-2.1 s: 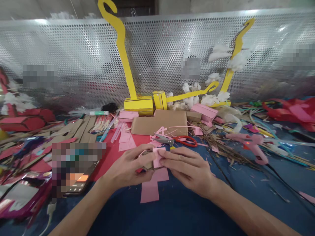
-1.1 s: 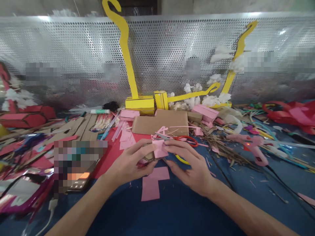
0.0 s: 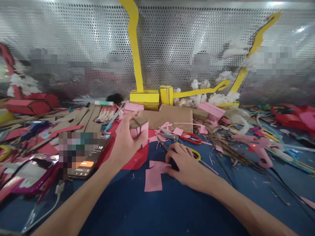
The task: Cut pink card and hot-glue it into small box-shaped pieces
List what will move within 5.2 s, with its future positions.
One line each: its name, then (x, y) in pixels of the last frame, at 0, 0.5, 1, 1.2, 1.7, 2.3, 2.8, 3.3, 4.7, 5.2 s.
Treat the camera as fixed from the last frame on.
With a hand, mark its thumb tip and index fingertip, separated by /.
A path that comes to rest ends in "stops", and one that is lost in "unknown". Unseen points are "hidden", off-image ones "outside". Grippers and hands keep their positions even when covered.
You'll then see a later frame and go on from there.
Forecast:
pink-covered cardboard box: (139, 129) (103, 153) stops
pink card piece: (155, 176) (159, 184) (159, 157) (159, 155) (156, 131) (154, 129) (155, 133) (156, 133) (149, 135) (150, 136)
yellow and red scissors: (182, 141) (182, 141) (182, 141) (181, 142) (193, 135) (186, 141) (183, 149) (178, 150) (175, 152) (176, 154)
left hand: (145, 130)/(138, 113) (164, 163)/(165, 163) (155, 152)/(152, 158) (157, 149)/(156, 149) (155, 127)/(152, 131) (153, 134)/(150, 134) (153, 133)/(152, 138) (153, 134)/(151, 141) (154, 137)/(150, 148) (155, 138)/(151, 151)
right hand: (166, 167)/(169, 164) (171, 162)/(166, 157) (183, 147)/(180, 141) (189, 149)/(185, 140) (193, 139)/(197, 138) (184, 145)/(184, 135) (180, 155)/(180, 150) (175, 158)/(177, 155) (173, 162)/(177, 156) (175, 165)/(176, 158)

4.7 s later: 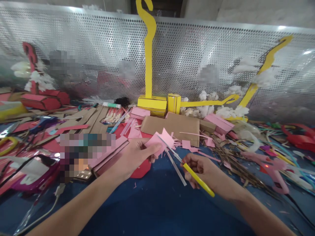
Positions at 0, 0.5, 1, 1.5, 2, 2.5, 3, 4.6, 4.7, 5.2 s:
yellow and red scissors: (184, 165) (184, 167) (184, 164) (186, 159) stops
left hand: (162, 145)/(157, 157) (163, 147)/(157, 159) (164, 146)/(160, 146) (160, 145)/(154, 153) (159, 141)/(154, 150) (158, 142)/(153, 149) (157, 141)/(155, 146) unknown
right hand: (180, 175)/(184, 169) (182, 179)/(182, 170) (180, 169)/(183, 169) (184, 167)/(184, 158) (183, 167)/(186, 159) (183, 165)/(187, 154) (183, 165)/(187, 155) (183, 166)/(187, 155) (183, 166)/(187, 156) (183, 166)/(188, 159)

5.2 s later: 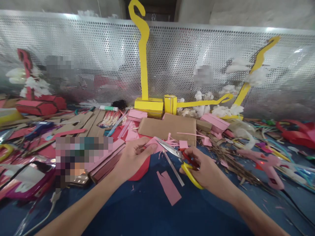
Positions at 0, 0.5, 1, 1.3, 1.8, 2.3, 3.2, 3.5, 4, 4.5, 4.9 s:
pink card piece: (154, 145) (155, 146) (156, 147) (157, 148) (158, 149) (159, 149) (152, 146) stops
left hand: (156, 145)/(151, 154) (157, 147)/(153, 155) (158, 146)/(146, 156) (159, 148)/(144, 155) (159, 148)/(142, 155) (161, 150)/(148, 158) (157, 150)/(154, 151) (156, 149)/(148, 155) (156, 149)/(152, 155) (156, 149)/(153, 154) (156, 149)/(156, 153)
right hand: (180, 167)/(185, 159) (181, 167)/(183, 156) (180, 168)/(185, 160) (178, 169)/(187, 162) (176, 168)/(189, 165) (176, 167)/(190, 165) (180, 166)/(187, 155) stops

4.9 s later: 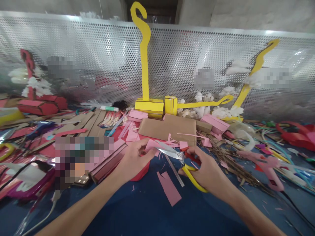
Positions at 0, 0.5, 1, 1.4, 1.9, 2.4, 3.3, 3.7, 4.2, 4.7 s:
yellow and red scissors: (182, 159) (182, 159) (183, 161) (183, 161) (186, 158) (183, 158) (184, 161) (186, 157) (184, 151) (182, 153)
left hand: (156, 149)/(156, 153) (158, 150)/(157, 155) (159, 151)/(157, 156) (157, 152)/(153, 156) (156, 150)/(143, 155) (158, 148)/(148, 157) (158, 149)/(147, 157) (158, 149)/(147, 157) (155, 147)/(155, 145) (156, 146)/(156, 148)
right hand: (181, 168)/(187, 157) (179, 168)/(187, 158) (180, 168)/(187, 160) (180, 168)/(189, 162) (181, 164)/(191, 160) (182, 168)/(188, 157) (180, 167)/(190, 162) (181, 161)/(192, 159) (180, 158)/(188, 149) (179, 159)/(187, 149)

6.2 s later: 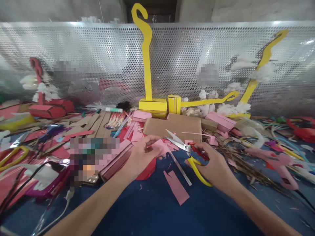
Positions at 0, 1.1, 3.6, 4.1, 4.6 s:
pink card piece: (161, 147) (161, 145) (163, 164) stops
left hand: (164, 147)/(161, 144) (161, 144)/(159, 151) (100, 153)/(109, 141) unknown

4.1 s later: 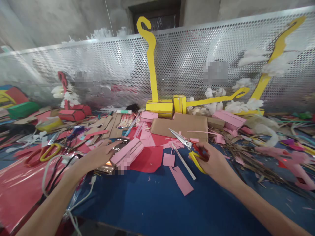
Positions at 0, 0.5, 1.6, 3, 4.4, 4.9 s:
pink-covered cardboard box: (127, 153) (127, 153) (127, 153) (144, 135) (174, 144) (178, 145)
pink card piece: (169, 160) (169, 160) (175, 145) (188, 154) (182, 163) (182, 160)
yellow and red scissors: (190, 147) (191, 148) (194, 146) (184, 148) stops
right hand: (193, 154)/(195, 148) (192, 154)/(195, 149) (195, 151)/(198, 144) (191, 152)/(189, 155) (188, 159)/(192, 162) (190, 155)/(196, 153)

